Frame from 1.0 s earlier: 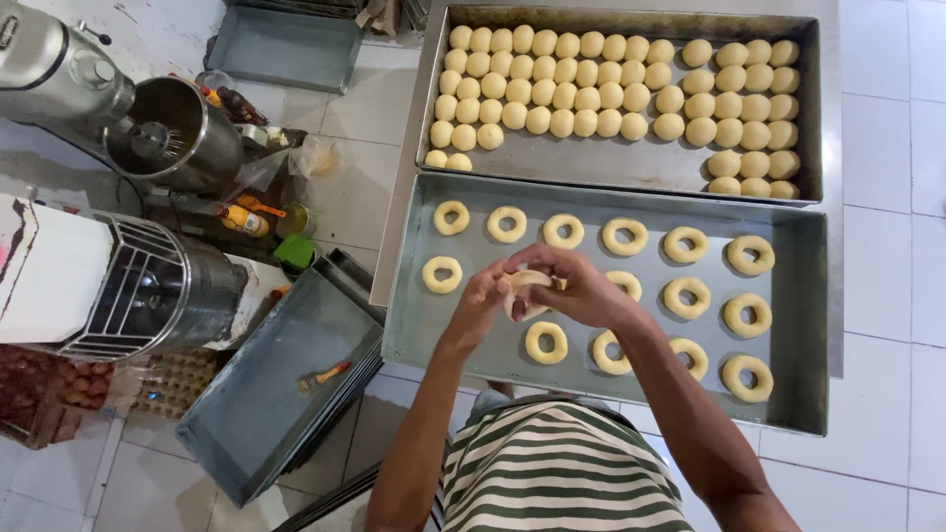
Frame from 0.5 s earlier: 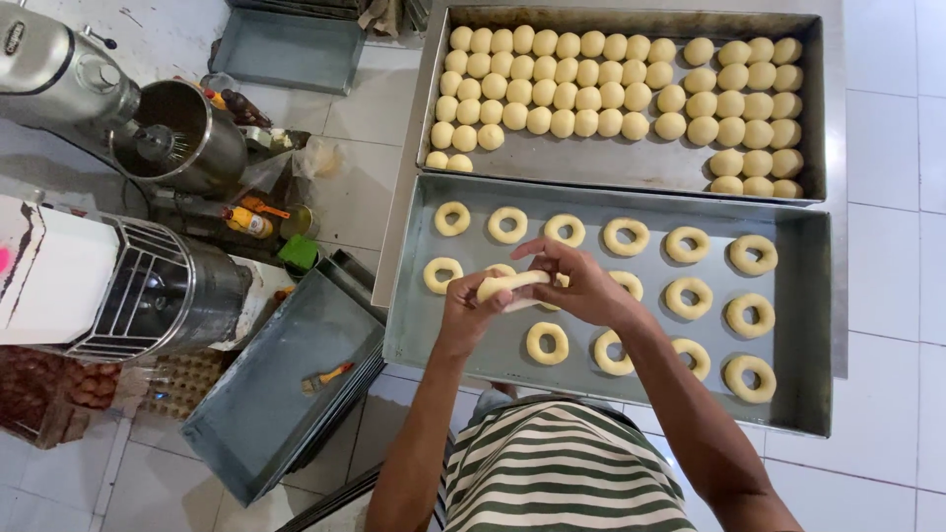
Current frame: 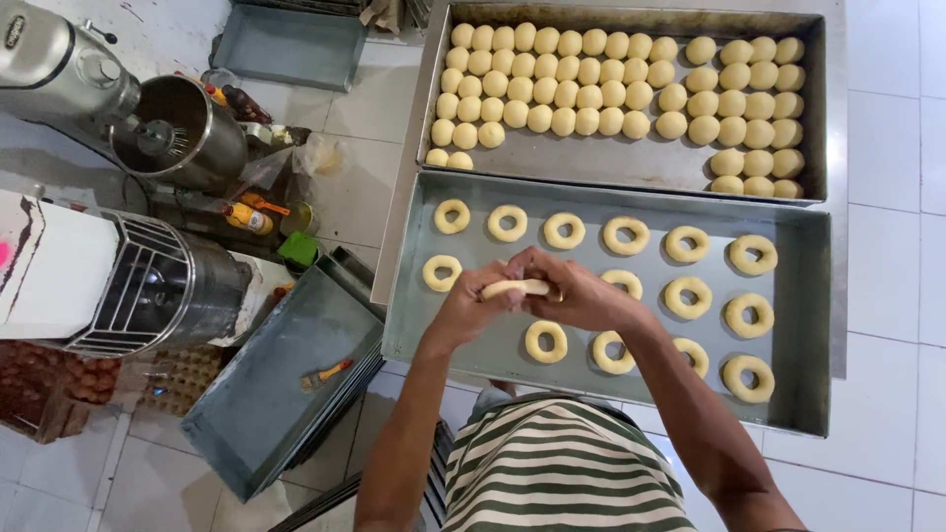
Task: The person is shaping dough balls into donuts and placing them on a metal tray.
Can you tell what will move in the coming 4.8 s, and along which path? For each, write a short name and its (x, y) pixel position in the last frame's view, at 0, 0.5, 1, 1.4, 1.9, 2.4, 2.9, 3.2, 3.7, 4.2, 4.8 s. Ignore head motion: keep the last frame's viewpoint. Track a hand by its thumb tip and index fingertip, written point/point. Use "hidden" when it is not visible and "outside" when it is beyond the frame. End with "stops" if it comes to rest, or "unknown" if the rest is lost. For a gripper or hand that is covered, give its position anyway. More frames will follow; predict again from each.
dough ring: (514, 290) (521, 292) (514, 291) (515, 294) (512, 288) (511, 291) (509, 281) (503, 295) (481, 324) stops
left hand: (520, 294)/(521, 297) (496, 293)/(524, 271) (514, 301)/(509, 308) (528, 304)/(533, 293) (482, 297)/(511, 300) (511, 292)/(514, 292) (457, 278)/(502, 287) (432, 263)/(494, 281) (430, 289)/(474, 310) (449, 299)/(474, 319) (455, 302)/(463, 312)
right hand: (525, 309)/(510, 277) (518, 298)/(506, 266) (528, 299)/(514, 261) (519, 310)/(503, 275) (522, 295)/(508, 257) (524, 296)/(505, 267) (517, 293)/(509, 254) (534, 255)/(513, 291) (512, 281)/(493, 311) (500, 325)/(495, 327) (507, 324)/(498, 315)

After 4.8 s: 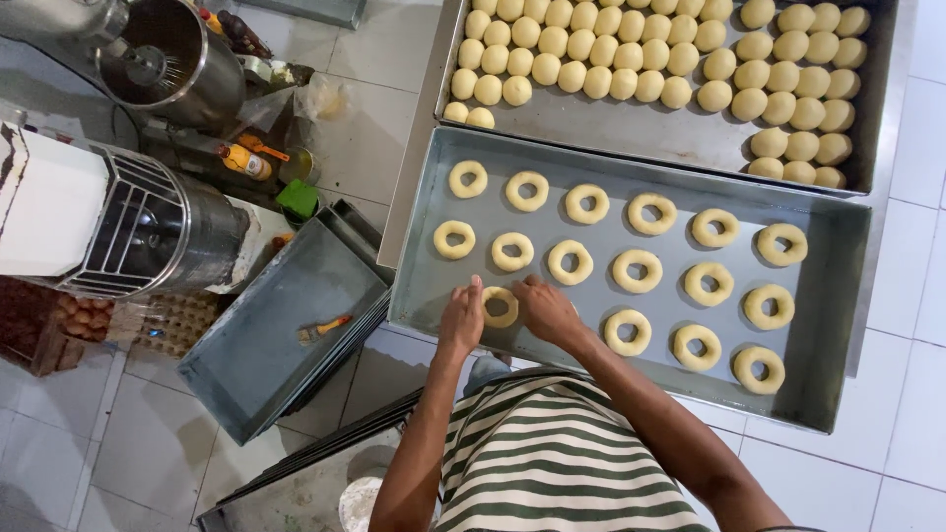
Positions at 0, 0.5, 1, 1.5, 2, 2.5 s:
left hand: (475, 279)/(480, 289) (476, 279)/(483, 283) (482, 278)/(489, 294) (479, 281)/(483, 272) (474, 264)/(479, 257) (483, 260)/(488, 253)
right hand: (526, 305)/(517, 295) (551, 259)/(539, 247) (578, 182)/(570, 171) (556, 115)/(554, 111) (529, 93)/(538, 97) (540, 103)/(550, 93)

